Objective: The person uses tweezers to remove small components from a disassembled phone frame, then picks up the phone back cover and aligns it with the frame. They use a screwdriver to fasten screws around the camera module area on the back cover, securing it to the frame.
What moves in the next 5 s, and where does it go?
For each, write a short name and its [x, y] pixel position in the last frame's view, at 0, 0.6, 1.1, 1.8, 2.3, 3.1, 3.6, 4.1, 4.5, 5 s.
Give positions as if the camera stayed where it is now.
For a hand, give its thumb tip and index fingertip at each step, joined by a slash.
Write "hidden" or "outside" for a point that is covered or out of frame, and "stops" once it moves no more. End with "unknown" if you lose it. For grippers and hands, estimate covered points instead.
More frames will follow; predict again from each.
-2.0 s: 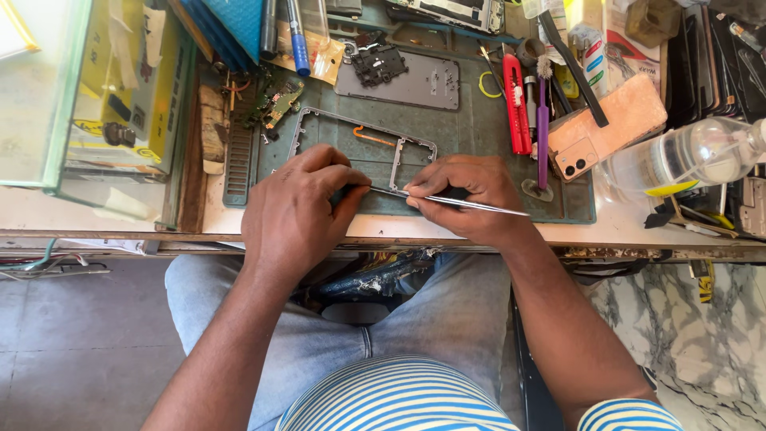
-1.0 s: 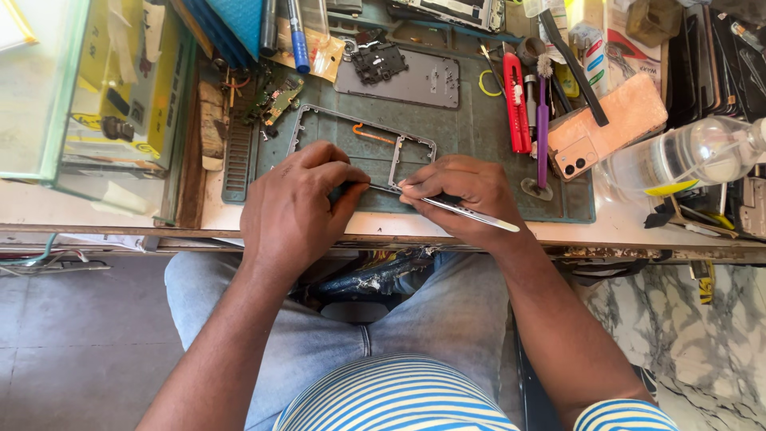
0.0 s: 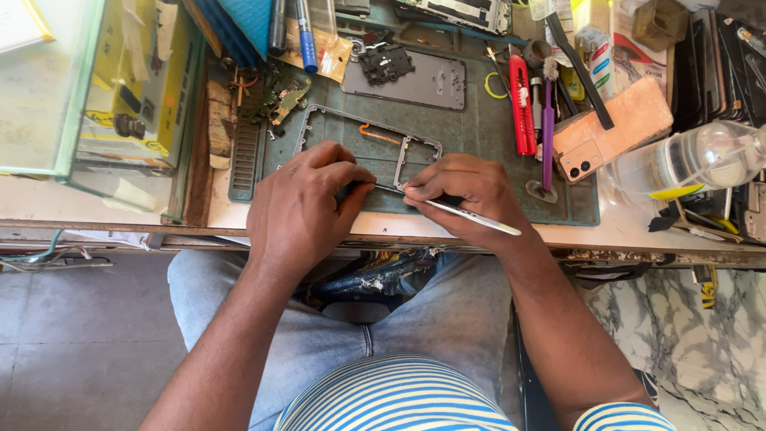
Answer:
silver metal tweezers: [461, 212] [484, 221] [484, 210] [489, 197] [493, 196] [501, 203] [507, 192] [507, 195] [511, 196] [508, 201]
grey hollow phone frame: [367, 152] [392, 165] [396, 158] [398, 145] [406, 141] [411, 143] [411, 142] [415, 141] stops
left hand: [366, 187]/[364, 181] [393, 199]/[395, 182] [417, 188]/[412, 182] [411, 165]/[404, 164] [391, 170]/[374, 162] [381, 165]/[369, 160] [382, 166]/[370, 159] [386, 166]/[374, 159] stops
right hand: [407, 201]/[417, 197] [436, 209]/[440, 201] [437, 203]/[443, 189] [440, 191]/[449, 180] [444, 195]/[450, 185] [447, 197]/[457, 189] [450, 190]/[456, 170] [453, 195]/[459, 185] stops

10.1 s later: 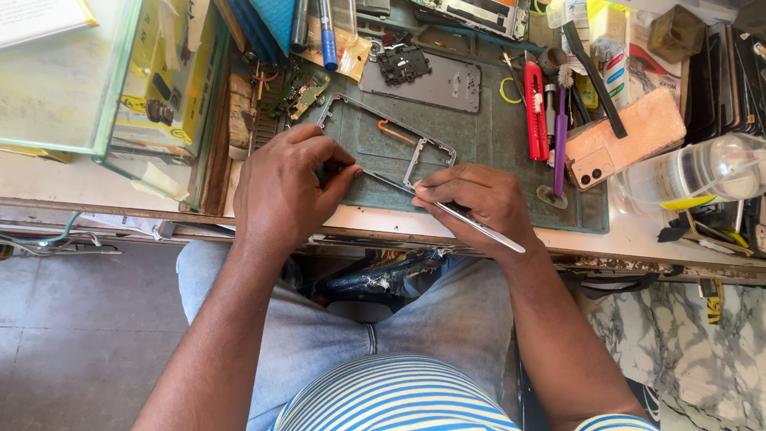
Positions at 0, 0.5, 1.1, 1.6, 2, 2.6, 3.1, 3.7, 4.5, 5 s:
silver metal tweezers: [470, 221] [480, 209] [480, 226] [499, 227] [464, 162] [468, 199] [464, 211] [481, 203] [467, 218] [465, 206]
left hand: [356, 170]/[344, 165] [357, 169]/[348, 157] [414, 221]/[403, 209] [403, 232]/[375, 243] [359, 165]/[348, 146] [355, 172]/[344, 165] [353, 181]/[341, 175] stops
right hand: [418, 204]/[424, 194] [427, 201]/[437, 184] [423, 227]/[429, 211] [444, 226]/[447, 208] [426, 168]/[425, 152] [422, 198]/[433, 192] [417, 210]/[423, 204] [435, 207]/[438, 196] [418, 210]/[424, 204] [417, 205]/[421, 191]

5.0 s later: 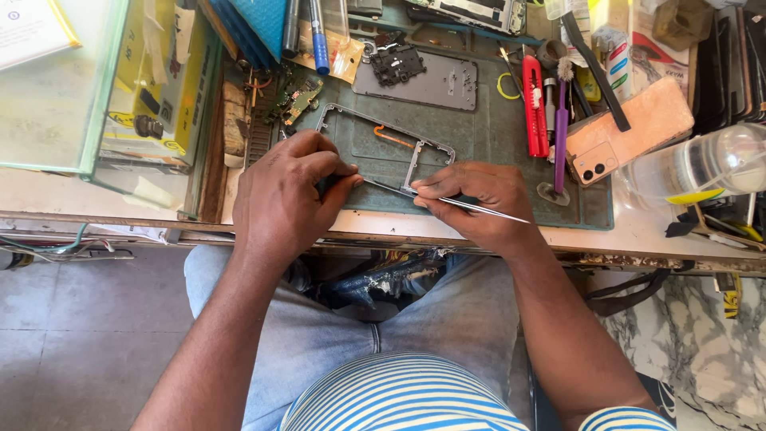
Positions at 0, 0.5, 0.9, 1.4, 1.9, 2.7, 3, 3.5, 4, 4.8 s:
left hand: [357, 180]/[346, 173] [390, 188]/[390, 174] [389, 180]/[388, 173] [373, 162]/[373, 162] [345, 168]/[329, 168] stops

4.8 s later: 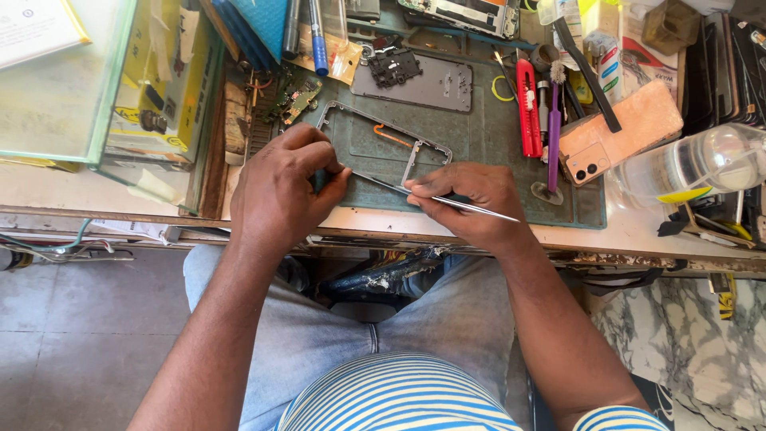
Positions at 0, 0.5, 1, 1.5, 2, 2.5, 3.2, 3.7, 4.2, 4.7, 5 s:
silver metal tweezers: [463, 205] [458, 207] [458, 205] [455, 199] [456, 203] [450, 205] [451, 189] [457, 181] [459, 182] [467, 171] [472, 169]
left hand: [347, 174]/[330, 173] [348, 175]/[331, 175] [350, 175]/[333, 173] [344, 173]/[327, 174] [345, 172]/[328, 173] [345, 174]/[328, 175] [355, 165]/[354, 157] [387, 177]/[383, 168] [396, 168]/[388, 165] [380, 157]/[378, 167] [400, 253]/[398, 245]
right hand: [414, 201]/[418, 189] [414, 205]/[418, 196] [413, 203]/[417, 195] [411, 198]/[414, 186] [409, 202]/[416, 192] [407, 201]/[408, 193] [408, 188]/[416, 173] [413, 178]/[419, 166] [418, 181]/[425, 168] [426, 177]/[430, 166] [429, 170]/[434, 159]

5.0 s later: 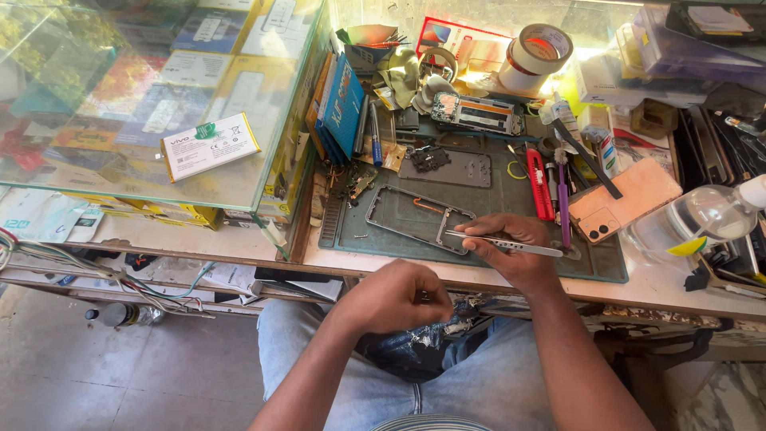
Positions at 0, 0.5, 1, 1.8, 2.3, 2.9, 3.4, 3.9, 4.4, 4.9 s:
silver metal tweezers: [505, 243] [504, 242] [511, 233] [499, 239] [497, 246] [499, 254] [496, 260] [490, 266] [486, 280] [481, 277]
left hand: [444, 317]/[442, 310] [437, 324]/[425, 308] [418, 250]/[413, 236] [417, 248]/[417, 242] [416, 251]/[415, 243] [416, 253]/[417, 247] [416, 257]/[418, 251] [418, 254]/[417, 249] [415, 255]/[415, 250] [409, 253]/[409, 249]
right hand: [467, 245]/[471, 236] [466, 242]/[469, 231] [481, 231]/[476, 223] [467, 239]/[466, 225] [470, 252]/[470, 239] [465, 261]/[464, 252] [461, 266]/[460, 257] [456, 267]/[456, 259] [448, 269]/[454, 268] [444, 270]/[448, 264]

